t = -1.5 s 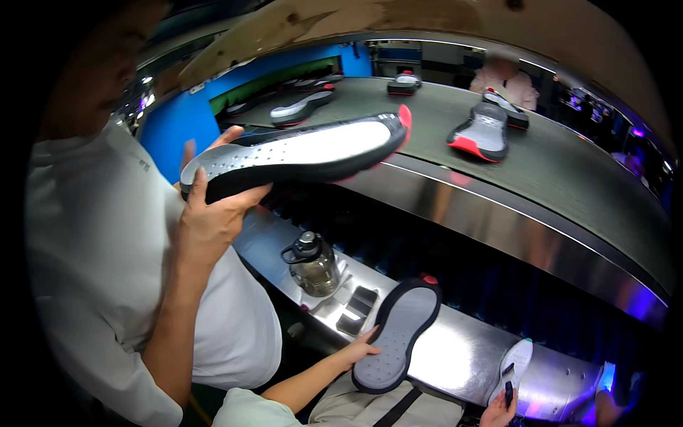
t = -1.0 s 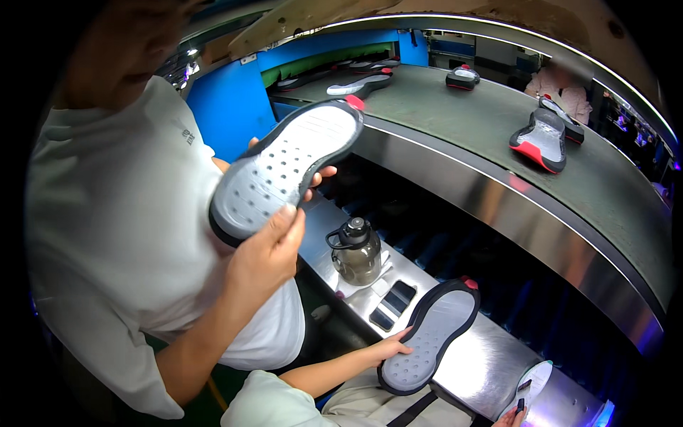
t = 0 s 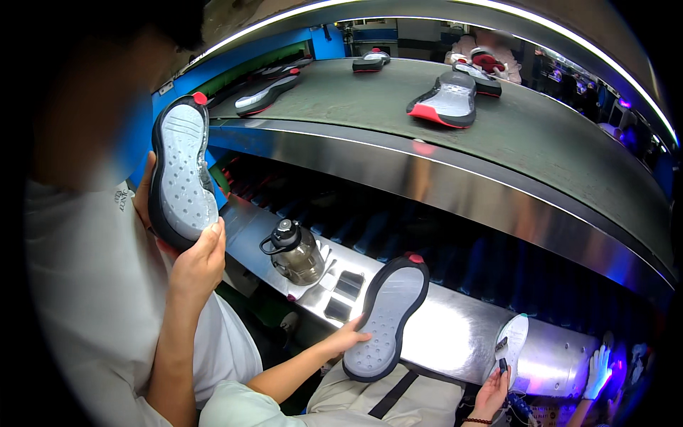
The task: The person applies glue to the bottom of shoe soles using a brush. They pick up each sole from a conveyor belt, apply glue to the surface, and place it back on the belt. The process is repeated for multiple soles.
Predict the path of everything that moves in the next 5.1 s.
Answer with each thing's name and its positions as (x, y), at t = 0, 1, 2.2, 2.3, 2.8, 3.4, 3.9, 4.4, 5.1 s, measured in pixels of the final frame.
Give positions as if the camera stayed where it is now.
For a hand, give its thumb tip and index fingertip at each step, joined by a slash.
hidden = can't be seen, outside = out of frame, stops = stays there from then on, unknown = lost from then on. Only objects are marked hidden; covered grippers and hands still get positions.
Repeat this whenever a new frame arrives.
grey and black shoe sole with red toe tip: (386, 317) (389, 324) (434, 330) (435, 334) (439, 336) (456, 338) stops
grey and black shoe sole with red toe tip: hidden hidden (396, 315) (396, 315) (396, 315) (396, 315) (423, 328) (471, 369) (480, 390)
grey and black shoe sole with red toe tip: hidden hidden (376, 304) (376, 304) (376, 304) (376, 304) (386, 320) (397, 316) (402, 325)
left hand: (372, 336)/(370, 316) (372, 333)/(371, 321) (393, 367)/(392, 336) (390, 373)/(389, 341) (388, 385)/(386, 352) (360, 359)/(355, 344) (356, 347)/(357, 349) (357, 372)/(351, 350) (370, 355)/(366, 348)
right hand: (506, 374)/(508, 366) (520, 375)/(519, 370) (419, 381)/(446, 357) (418, 386)/(443, 363) (417, 394)/(444, 369) (431, 359)/(451, 344) (436, 376)/(445, 364) (465, 421)/(473, 408) outside/(480, 421)

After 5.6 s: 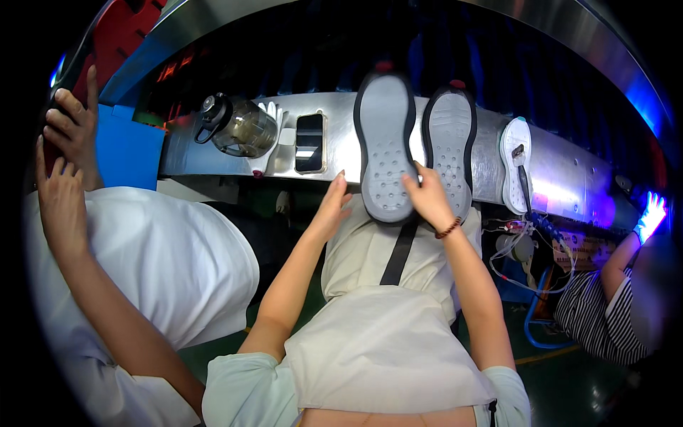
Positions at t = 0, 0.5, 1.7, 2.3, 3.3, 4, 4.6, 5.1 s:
grey and black shoe sole with red toe tip: (449, 149) (450, 157) (423, 147) (396, 146) (387, 155) (390, 135) (423, 155) (424, 152)
grey and black shoe sole with red toe tip: (385, 145) (387, 147) (364, 130) stops
black-handled glue brush with hose: (522, 177) (522, 177) (522, 177) (526, 183) (538, 179) (520, 182) (479, 132) (452, 113)
left hand: (340, 176)/(342, 176) (380, 195)/(370, 171) (393, 164)/(429, 153) (385, 173)/(401, 176) (381, 175)/(402, 175) (348, 136)/(405, 138) (372, 144)/(427, 149) (383, 138)/(434, 146)
right hand: (410, 179)/(419, 164) (452, 209)/(465, 202) (494, 228)/(477, 218) (538, 216)/(528, 220) (538, 171)/(537, 166) (524, 197)/(525, 173) (486, 137)/(485, 125) (449, 116)/(453, 105)

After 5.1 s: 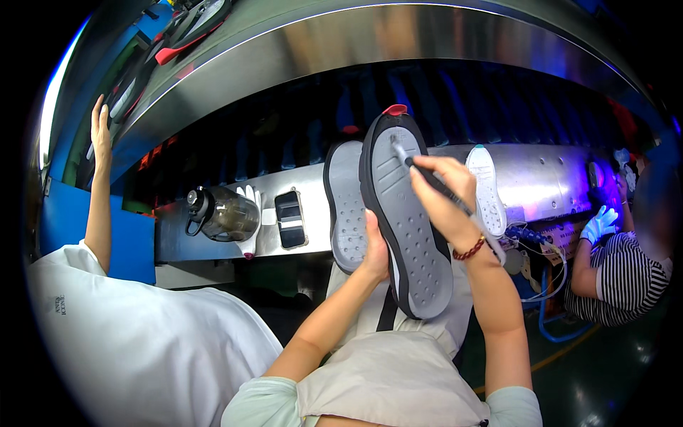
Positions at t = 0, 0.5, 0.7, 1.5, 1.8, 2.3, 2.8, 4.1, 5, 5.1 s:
grey and black shoe sole with red toe tip: (403, 216) (394, 213) (406, 221) (381, 194) (365, 181) (354, 172) (369, 159) (410, 234) (401, 201) (410, 206)
black-handled glue brush with hose: (420, 171) (452, 208) (433, 200) (437, 266) (447, 280) (452, 292) (456, 260) (453, 281) (457, 254) (459, 246)
left hand: (361, 209)/(409, 202) (333, 210)/(388, 199) (345, 210)/(407, 202) (327, 196)/(383, 179) (301, 191)/(348, 156) (288, 177)/(326, 139) (293, 189)/(362, 144) (399, 191)/(413, 213) (343, 164)/(404, 168) (356, 164)/(416, 172)
right hand: (419, 175)/(420, 163) (455, 218)/(451, 206) (421, 206)/(419, 191) (433, 280)/(427, 264) (438, 292)/(435, 277) (441, 303)/(436, 291) (459, 271)/(457, 254) (462, 283)/(453, 280) (464, 265)/(463, 252) (462, 251)/(460, 239)

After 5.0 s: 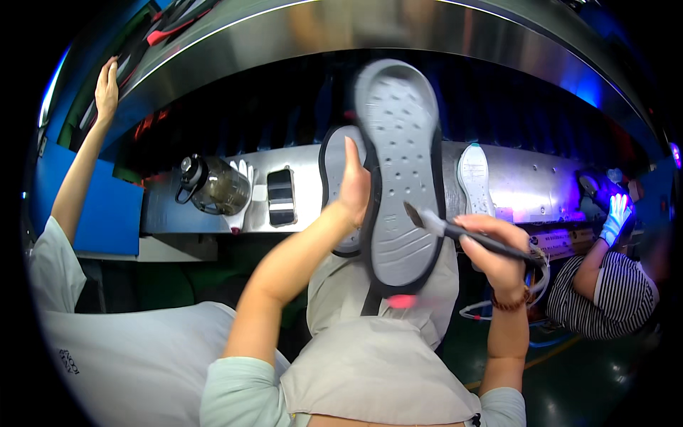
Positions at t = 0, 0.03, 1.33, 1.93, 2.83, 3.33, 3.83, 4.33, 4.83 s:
grey and black shoe sole with red toe tip: (400, 179) (409, 186) (374, 165) (364, 140) (426, 131) (439, 138) (438, 215) (408, 216) (389, 213)
black-handled glue brush with hose: (461, 232) (461, 225) (438, 240) (447, 257) (418, 268) (425, 282) (440, 273) (460, 261) (491, 247)
left hand: (343, 138)/(405, 146) (356, 139)/(417, 152) (302, 138)/(358, 110) (286, 103)/(342, 76) (325, 157)/(377, 141) (349, 138)/(397, 129) (420, 172)/(437, 190) (382, 171)/(400, 192) (331, 174)/(361, 186)
right hand: (466, 248)/(466, 233) (464, 235)/(462, 221) (431, 264)/(430, 249) (446, 275)/(445, 259) (432, 274)/(431, 255) (427, 292)/(420, 276) (445, 284)/(438, 275) (469, 270)/(459, 268) (486, 263)/(481, 256)

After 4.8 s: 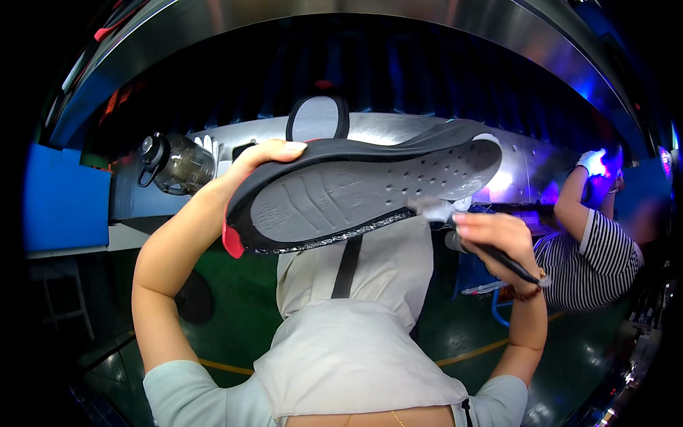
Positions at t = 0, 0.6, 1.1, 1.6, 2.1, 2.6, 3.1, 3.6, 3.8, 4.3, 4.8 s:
grey and black shoe sole with red toe tip: (361, 190) (379, 172) (395, 174) (409, 160) (397, 162) (367, 147) (378, 141) (380, 173) (417, 162) (408, 167) (408, 167)
grey and black shoe sole with red toe tip: (318, 120) (318, 120) (318, 120) (318, 120) (318, 120) (318, 120) (318, 120) (318, 120) (318, 120) (318, 120) (340, 132)
black-handled glue brush with hose: (470, 230) (448, 231) (437, 182) (413, 202) (434, 161) (401, 177) (417, 233) (496, 209) (510, 214) (493, 213) (489, 211)
left hand: (297, 148)/(331, 159) (308, 143)/(342, 152) (338, 165)/(368, 172) (361, 176)/(388, 167) (354, 176)/(374, 170) (322, 154)/(351, 154) (319, 158)/(358, 154) (329, 180)/(371, 179) (376, 165)/(409, 162) (301, 226)/(315, 238) (290, 214)/(291, 198)
right hand: (463, 245)/(458, 238) (452, 247)/(444, 224) (436, 177)/(441, 164) (414, 191)/(411, 199) (436, 141)/(433, 153) (399, 177)/(403, 166) (442, 226)/(436, 215) (511, 225)/(507, 211) (524, 231)/(519, 217) (505, 224)/(501, 213) (503, 224)/(497, 212)

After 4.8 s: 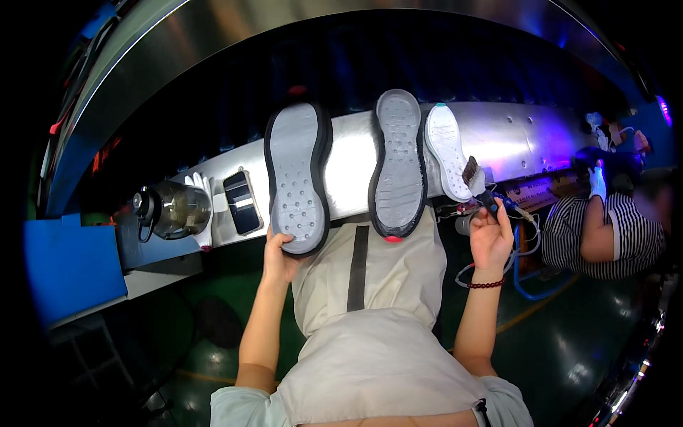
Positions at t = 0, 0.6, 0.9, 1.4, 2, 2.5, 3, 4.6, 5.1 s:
grey and black shoe sole with red toe tip: (298, 176) (247, 195) (241, 201) (325, 201) (368, 200) (367, 188) (362, 199) (290, 135) (324, 125)
black-handled glue brush with hose: (487, 199) (481, 180) (483, 182) (488, 187) (412, 145) (372, 149) (405, 149) (410, 254) (393, 265)
left hand: (288, 236)/(287, 217) (232, 249)/(235, 237) (205, 265)/(213, 242) (270, 189)/(333, 171) (310, 181)/(366, 168) (314, 178)/(364, 162) (290, 179)/(359, 162) (195, 148)/(277, 69) (253, 178)/(301, 135)
right hand: (503, 210)/(496, 198) (497, 191)/(490, 181) (496, 195)/(493, 182) (497, 196)/(497, 182) (423, 146)/(420, 133) (374, 156)/(378, 144) (401, 171)/(401, 155) (421, 256)/(417, 240) (407, 276)/(402, 261)

